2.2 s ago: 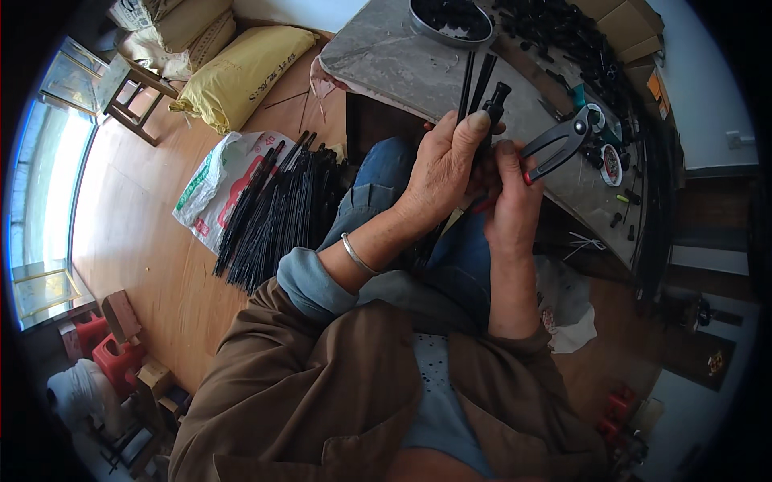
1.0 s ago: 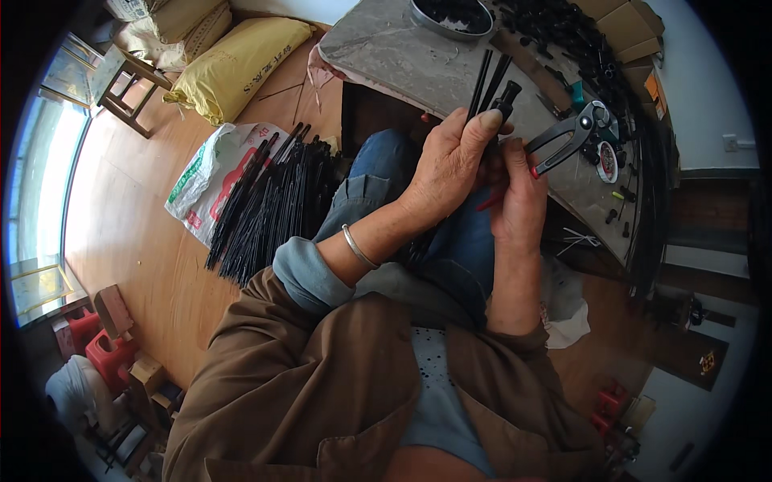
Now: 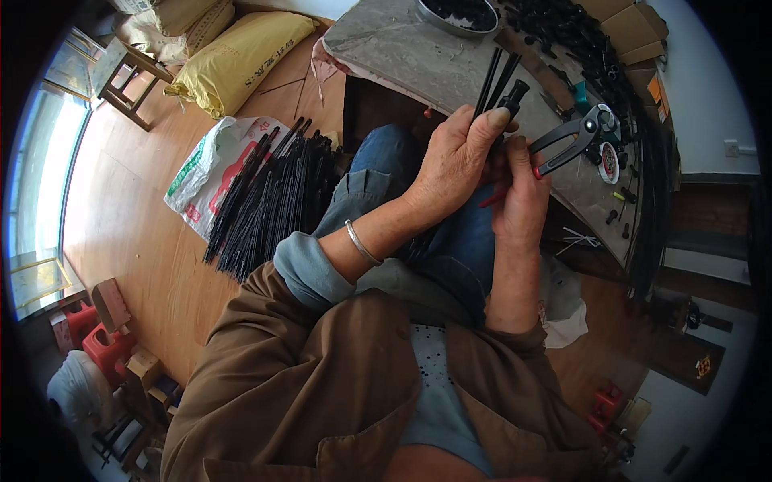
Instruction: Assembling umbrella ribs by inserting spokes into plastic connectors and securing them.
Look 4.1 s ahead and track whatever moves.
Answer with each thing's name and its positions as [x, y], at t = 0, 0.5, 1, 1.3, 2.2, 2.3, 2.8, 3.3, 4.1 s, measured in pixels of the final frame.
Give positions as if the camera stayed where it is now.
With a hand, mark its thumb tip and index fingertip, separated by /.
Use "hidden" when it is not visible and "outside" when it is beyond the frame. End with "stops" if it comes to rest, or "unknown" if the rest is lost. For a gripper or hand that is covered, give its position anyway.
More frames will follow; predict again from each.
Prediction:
black umbrella rib assembly: [475, 154] [476, 157] [476, 157] [476, 158] [475, 161] [480, 166] [490, 179] [488, 176] [485, 162]
red-handled pincers: [544, 154] [545, 155] [545, 155] [545, 155] [525, 237] [527, 242] [540, 259] [565, 245] [531, 226]
left hand: [498, 112]/[510, 131] [503, 114]/[509, 139] [505, 116]/[510, 139] [506, 117]/[510, 141] [485, 96]/[500, 147] [511, 118]/[517, 167] [519, 122]/[519, 181] [515, 111]/[518, 168] [501, 89]/[523, 145]
right hand: [523, 132]/[506, 147] [521, 137]/[507, 144] [520, 139]/[507, 146] [521, 136]/[508, 147] [515, 250]/[500, 234] [515, 253]/[497, 239] [525, 257]/[511, 263] [555, 250]/[539, 254] [519, 220]/[510, 224]

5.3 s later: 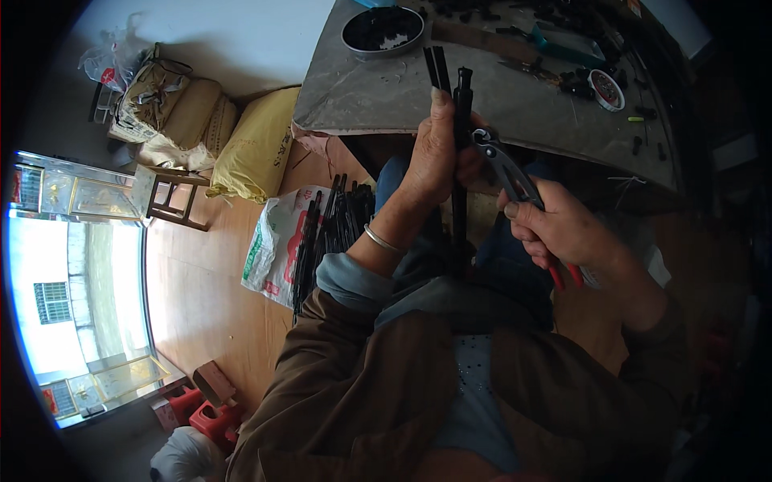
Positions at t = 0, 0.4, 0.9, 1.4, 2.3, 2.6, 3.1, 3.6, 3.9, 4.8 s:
black umbrella rib assembly: [461, 157] [462, 160] [469, 168] [454, 154] [387, 155] [398, 153] [434, 137] [454, 142] [455, 147] [446, 151]
red-handled pincers: [528, 205] [532, 208] [546, 221] [523, 171] [551, 103] [550, 102] [561, 113] [520, 172] [520, 178] [511, 184]
left hand: [431, 90]/[485, 133] [442, 92]/[489, 140] [452, 101]/[492, 150] [426, 83]/[484, 114] [333, 103]/[390, 116] [352, 93]/[409, 117] [402, 64]/[465, 95] [432, 70]/[484, 113] [437, 73]/[483, 116] [424, 77]/[471, 122]
right hand: [506, 207]/[504, 210] [516, 211]/[513, 216] [529, 227]/[526, 232] [516, 183]/[518, 176] [541, 110]/[560, 93] [541, 106]/[555, 92] [550, 100]/[554, 112] [509, 175]/[517, 172] [511, 183]/[520, 182] [504, 189]/[510, 182]

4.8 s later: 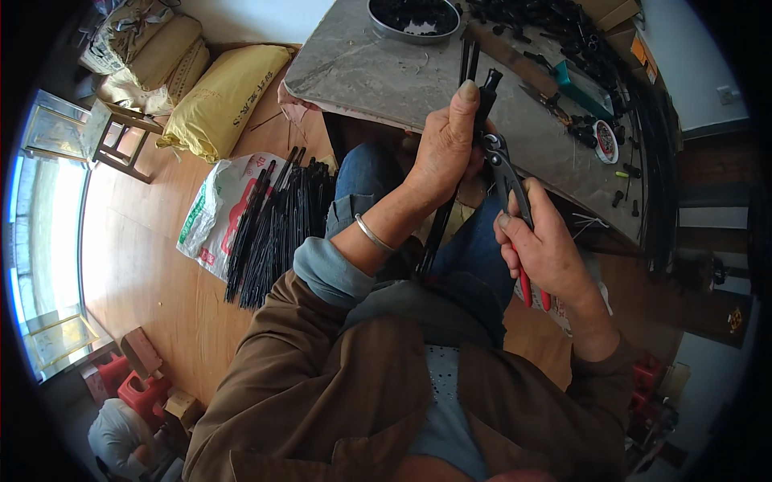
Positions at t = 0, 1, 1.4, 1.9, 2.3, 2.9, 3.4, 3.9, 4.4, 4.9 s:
black umbrella rib assembly: [457, 165] [453, 168] [431, 76] [539, 229] [525, 223] [485, 217] [483, 219] [487, 194] [474, 177] [479, 175]
red-handled pincers: [516, 217] [551, 160] [563, 147] stops
left hand: [465, 82]/[489, 141] [474, 95]/[477, 117] outside/[438, 14] [433, 170]/[468, 203] [567, 225]/[566, 193] [520, 169]/[503, 167] [528, 173]/[512, 182] [538, 146]/[520, 157] [419, 22]/[417, 12] [424, 28]/[420, 16]
right hand: [505, 219]/[514, 214] [533, 160]/[548, 151] [538, 155]/[555, 144] [601, 247]/[583, 240] [487, 199]/[491, 192] [494, 189]/[495, 184] [496, 189]/[496, 196] [499, 168]/[498, 160] [479, 168]/[477, 160] [478, 175]/[476, 168]

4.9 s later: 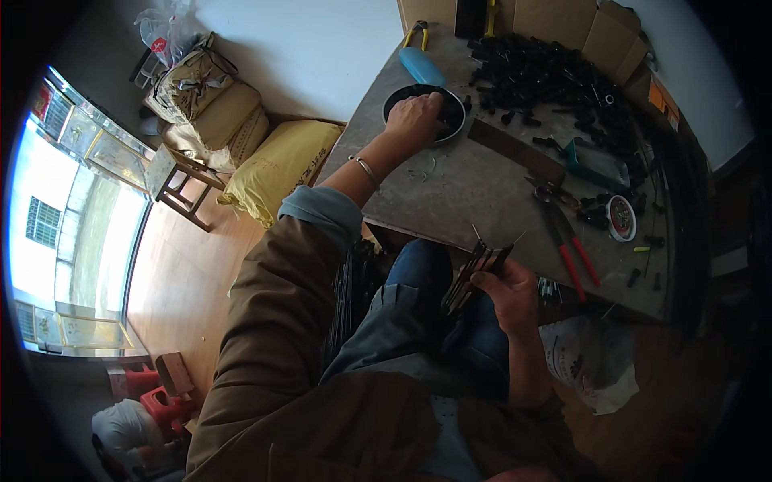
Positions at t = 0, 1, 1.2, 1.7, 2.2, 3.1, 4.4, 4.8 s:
black umbrella rib assembly: [475, 275] [472, 283] [467, 294] [463, 298] [456, 297] [453, 295] [461, 297] [466, 301]
left hand: [439, 125]/[436, 113] [481, 183]/[489, 197] [480, 210]/[493, 222] [473, 215]/[490, 224] [475, 212]/[488, 223] [478, 223]/[482, 229] [477, 224]/[476, 228] [481, 246]/[488, 226]
right hand: [474, 275]/[474, 268] [479, 259]/[472, 256] [479, 261]/[467, 256] [472, 266]/[467, 265] [469, 266]/[466, 266] [467, 266]/[464, 266] [465, 265]/[466, 267] [477, 263]/[471, 264]

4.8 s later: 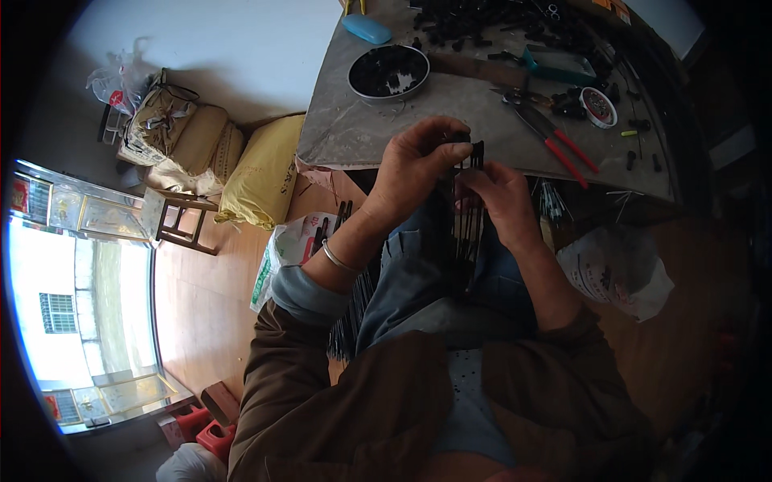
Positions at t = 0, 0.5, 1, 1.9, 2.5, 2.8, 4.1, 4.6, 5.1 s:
black umbrella rib assembly: [468, 211] [472, 209] [473, 212] [470, 216] [469, 224] [463, 229] [443, 211] [450, 214] [448, 216]
red-handled pincers: [549, 135] [549, 135] [549, 135] [549, 135] [549, 135] [549, 135] [556, 133] [534, 175] [510, 249]
left hand: [462, 148]/[463, 131] [465, 149]/[467, 133] [466, 142]/[482, 130] [468, 160]/[461, 147] [478, 188]/[474, 178] [468, 189]/[468, 184] [407, 140]/[460, 171] [425, 130]/[471, 168] [433, 139]/[472, 175]
right hand: [466, 172]/[462, 177] [470, 169]/[467, 178] [470, 176]/[472, 185] [468, 179]/[462, 182] [466, 198]/[461, 201] [460, 201]/[454, 204] [541, 134]/[555, 134] [538, 184]/[551, 168] [512, 262]/[508, 255]

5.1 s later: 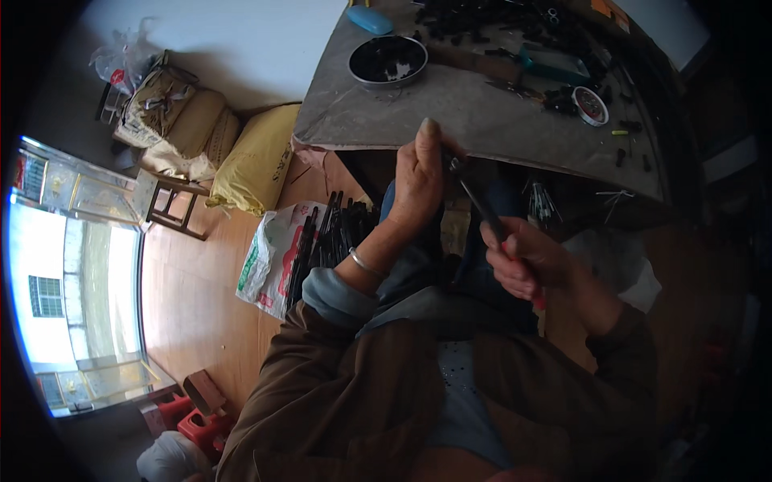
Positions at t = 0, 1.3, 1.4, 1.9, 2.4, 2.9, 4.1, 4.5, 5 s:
black umbrella rib assembly: [437, 195] [426, 214] [433, 213] [434, 213] [432, 214] [436, 210] [429, 179] [427, 185] [435, 198]
red-handled pincers: [497, 229] [477, 246] [479, 252] [487, 241] [479, 242] [474, 244] [589, 90] [594, 88] [516, 120]
left hand: [425, 119]/[461, 158] [412, 137]/[454, 180] [418, 140]/[462, 187] [422, 137]/[464, 190] [423, 136]/[460, 191] [424, 133]/[458, 184] [407, 120]/[438, 164] [404, 127]/[441, 171] [412, 143]/[457, 151]
right hand: [499, 243]/[495, 237] [493, 249]/[484, 267] [501, 254]/[487, 284] [504, 245]/[480, 259] [499, 247]/[475, 260] [479, 240]/[482, 280] [584, 98]/[590, 97] [589, 93]/[595, 93] [513, 107]/[507, 115]

